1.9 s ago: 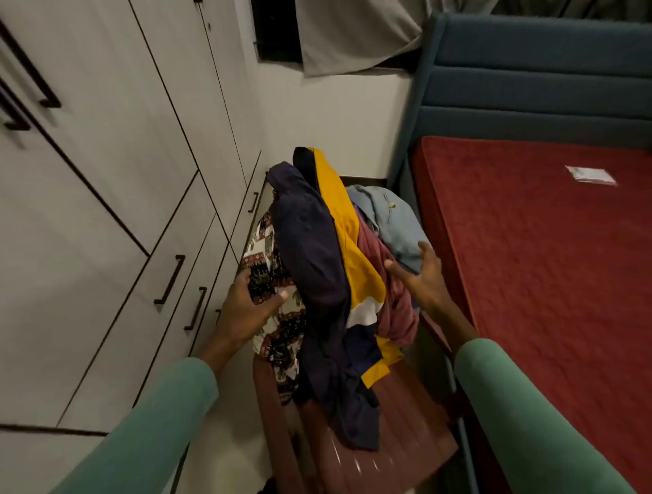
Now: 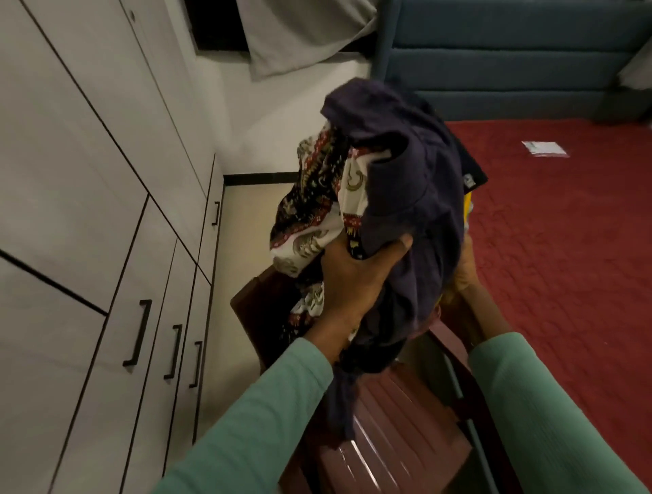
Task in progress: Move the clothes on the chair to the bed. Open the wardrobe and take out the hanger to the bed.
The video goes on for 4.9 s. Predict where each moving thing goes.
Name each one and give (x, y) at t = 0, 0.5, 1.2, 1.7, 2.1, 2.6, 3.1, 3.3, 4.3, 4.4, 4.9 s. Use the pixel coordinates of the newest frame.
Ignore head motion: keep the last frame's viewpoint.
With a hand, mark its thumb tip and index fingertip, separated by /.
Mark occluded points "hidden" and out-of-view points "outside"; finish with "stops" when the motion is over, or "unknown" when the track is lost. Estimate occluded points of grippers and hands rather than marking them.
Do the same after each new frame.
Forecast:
pile of mixed clothes: (367, 219) outside outside outside outside (651, 418) (651, 418) (651, 418) hidden hidden hidden
dark blue pants: (402, 224) outside outside outside outside outside outside outside hidden hidden hidden
left hand: (410, 241)/(394, 226) outside outside outside outside outside outside outside unknown
right hand: (467, 193)/(438, 195) outside outside outside outside outside outside outside unknown

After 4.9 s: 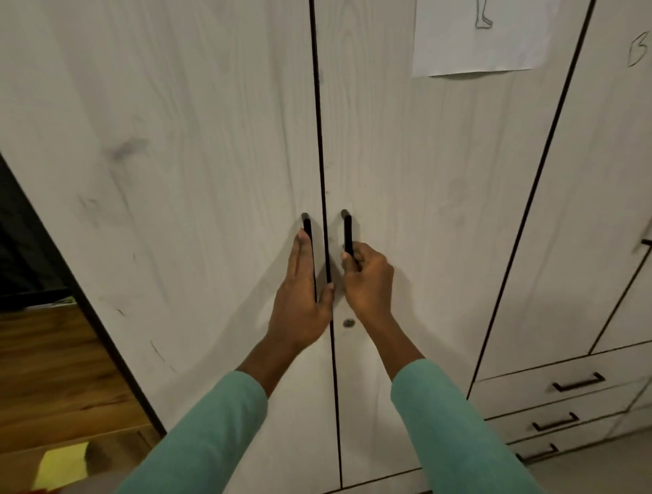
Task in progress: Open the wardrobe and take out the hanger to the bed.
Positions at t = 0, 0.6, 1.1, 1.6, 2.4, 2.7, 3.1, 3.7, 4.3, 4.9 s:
white wardrobe door with keyhole: (428, 244) (447, 267) (613, 307) outside (525, 341) stops
white wardrobe door with smudge: (194, 244) (194, 244) (194, 244) (194, 244) (203, 305) (167, 353) outside outside outside hidden
bunch of plastic and wire hangers: hidden (356, 247) (356, 247) (356, 247) (356, 247) (356, 247) (356, 247) (356, 247) (356, 247) (322, 227)
left hand: (329, 280)/(303, 233) (351, 284)/(306, 237) (366, 285)/(330, 244) (379, 277)/(353, 255) (329, 327)/(277, 276) (194, 442)/(156, 379) outside outside (305, 334)/(294, 308) (315, 253)/(306, 247)
right hand: (347, 255)/(342, 248) (362, 300)/(388, 301) outside outside (322, 322)/(340, 273) (213, 408)/(209, 352) outside outside (325, 329)/(321, 305) (355, 253)/(360, 245)

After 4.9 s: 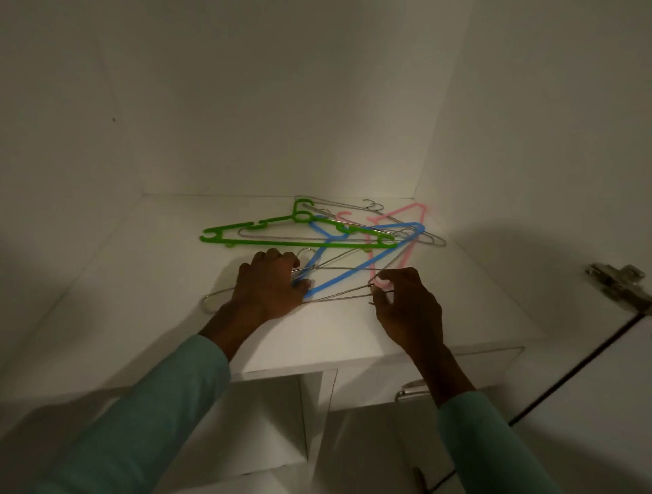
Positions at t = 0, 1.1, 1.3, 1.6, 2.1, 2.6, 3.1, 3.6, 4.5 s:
bunch of plastic and wire hangers: (331, 244) (334, 234) (332, 235) (331, 234) (321, 233) (307, 226) (339, 219) (347, 221) (363, 222)
left hand: (312, 278)/(299, 264) (313, 272)/(312, 243) (309, 252)/(318, 233) (313, 232)/(316, 219) (323, 241)/(324, 227) (309, 237)/(306, 225) (354, 223)/(337, 207) (352, 228)/(343, 212) (371, 220)/(359, 204)
right hand: (375, 289)/(383, 275) (371, 273)/(399, 270) (371, 273)/(398, 263) (370, 273)/(398, 261) (371, 271)/(392, 266) (350, 256)/(362, 253) (398, 250)/(397, 241) (393, 237)/(400, 235) (405, 250)/(410, 267)

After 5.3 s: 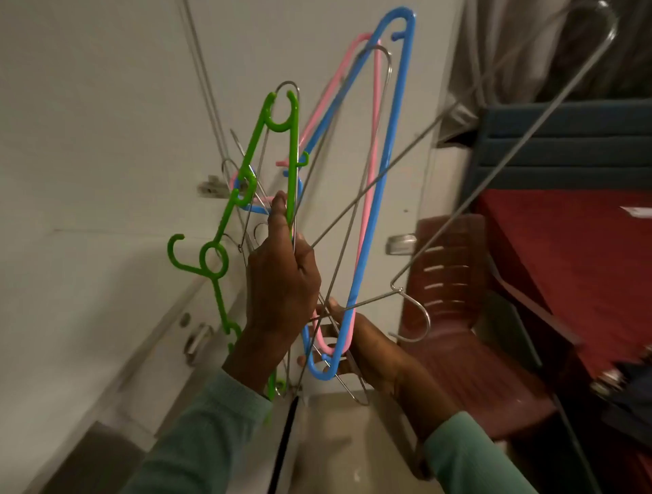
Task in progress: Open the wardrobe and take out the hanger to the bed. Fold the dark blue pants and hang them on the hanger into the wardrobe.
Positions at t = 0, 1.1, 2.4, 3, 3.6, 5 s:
dark blue pants: (632, 407) (632, 407) (632, 407) (632, 407) (632, 407) outside
bunch of plastic and wire hangers: (321, 224) outside outside outside outside outside
left hand: (294, 234)/(273, 194) outside outside outside outside outside
right hand: (326, 307)/(313, 318) outside outside outside outside outside

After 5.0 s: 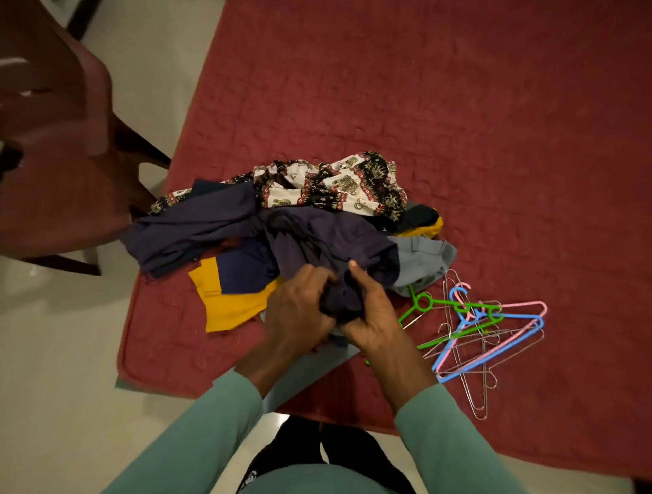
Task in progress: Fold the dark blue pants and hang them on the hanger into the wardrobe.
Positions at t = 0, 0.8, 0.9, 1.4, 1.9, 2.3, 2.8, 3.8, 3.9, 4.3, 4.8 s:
dark blue pants: (301, 244) (341, 324) (351, 322) (318, 237) (289, 245) (297, 235) (308, 121) (326, 86) (313, 138) (279, 219) (279, 259)
left hand: (335, 307)/(329, 286) (402, 333)/(452, 303) (408, 327)/(434, 301) (353, 247)/(312, 195) (182, 203)/(124, 164) (130, 177)/(103, 150) unknown
right hand: (344, 267)/(326, 274) (499, 388)/(452, 360) (535, 378)/(485, 346) (535, 268)/(531, 204) (462, 262)/(446, 247) (489, 196)/(492, 193) unknown

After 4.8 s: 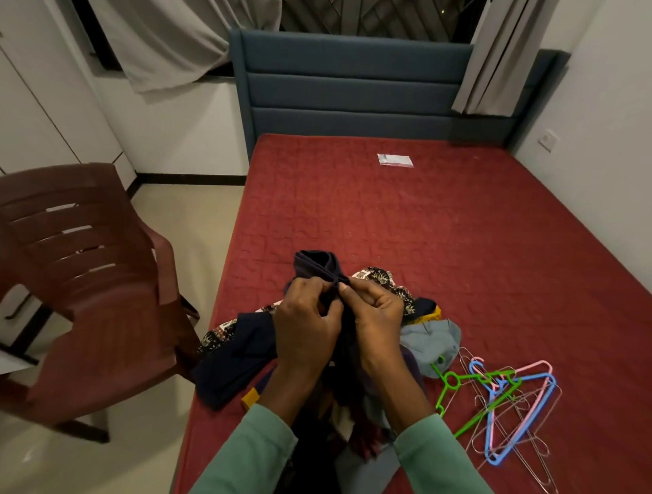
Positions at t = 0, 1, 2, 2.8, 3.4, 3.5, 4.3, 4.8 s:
dark blue pants: (331, 356) (403, 383) (411, 411) (358, 343) (246, 200) (248, 172) (266, 226) (35, 182)
left hand: (336, 295)/(329, 295) (383, 303)/(371, 274) (423, 303)/(413, 284) (317, 323)/(330, 319) (179, 167)/(172, 139) (146, 128)/(137, 101) (114, 170)/(120, 173) outside
right hand: (341, 290)/(341, 282) (429, 277)/(415, 279) (408, 328)/(385, 258) (428, 230)/(427, 215) (451, 60)/(460, 30) (451, 26)/outside outside (235, 4)/(233, 14)

